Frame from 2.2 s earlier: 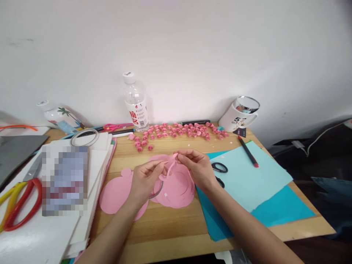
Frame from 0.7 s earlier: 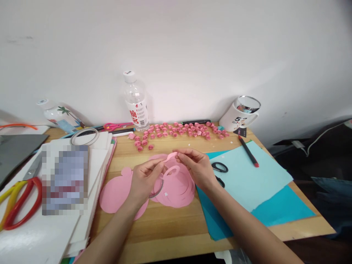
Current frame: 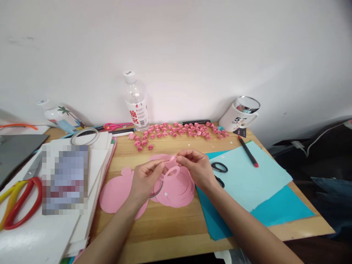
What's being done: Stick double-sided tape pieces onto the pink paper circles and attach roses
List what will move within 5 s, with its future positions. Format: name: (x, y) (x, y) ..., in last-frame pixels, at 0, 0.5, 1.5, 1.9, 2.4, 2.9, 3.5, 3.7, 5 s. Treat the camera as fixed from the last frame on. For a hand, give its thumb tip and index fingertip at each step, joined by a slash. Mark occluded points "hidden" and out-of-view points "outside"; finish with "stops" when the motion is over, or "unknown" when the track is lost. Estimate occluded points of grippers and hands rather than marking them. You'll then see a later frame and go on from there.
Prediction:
left hand: (165, 165)/(170, 165) (165, 164)/(169, 166) (165, 163)/(167, 161) (168, 163)/(168, 159) (166, 160)/(166, 156) (170, 162)/(170, 158) (165, 161)/(166, 159) (168, 165)/(168, 164) (167, 165)/(167, 168)

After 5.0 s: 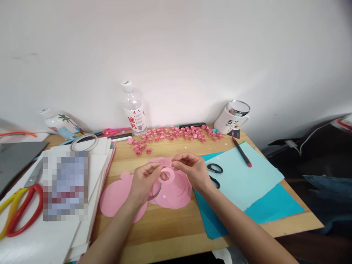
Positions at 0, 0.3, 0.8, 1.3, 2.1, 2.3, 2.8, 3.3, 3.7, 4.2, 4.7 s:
right hand: (173, 165)/(175, 162) (173, 162)/(174, 160) (173, 163)/(174, 160) (172, 163)/(172, 162) (171, 165)/(169, 161) (170, 168)/(172, 164) (171, 164)/(170, 161) (171, 165)/(171, 163) (171, 168)/(173, 166) (170, 166)/(168, 163) (168, 174)/(171, 170)

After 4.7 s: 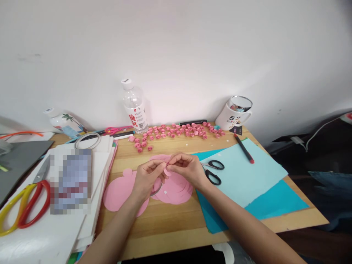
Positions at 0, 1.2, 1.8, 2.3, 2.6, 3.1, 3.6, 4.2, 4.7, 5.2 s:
left hand: (167, 164)/(167, 167) (166, 166)/(165, 166) (171, 170)/(168, 167) (167, 166)/(164, 165) (168, 168)/(166, 166) (168, 170)/(168, 167) (167, 170)/(169, 168) (168, 169)/(166, 157) (170, 167)/(166, 161) (167, 167)/(167, 160)
right hand: (168, 170)/(171, 166) (171, 161)/(174, 156) (169, 164)/(173, 159) (168, 165)/(169, 162) (169, 166)/(168, 164) (173, 166)/(166, 166) (173, 167)/(166, 168) (170, 166)/(172, 164) (171, 166)/(173, 162) (169, 167)/(168, 165)

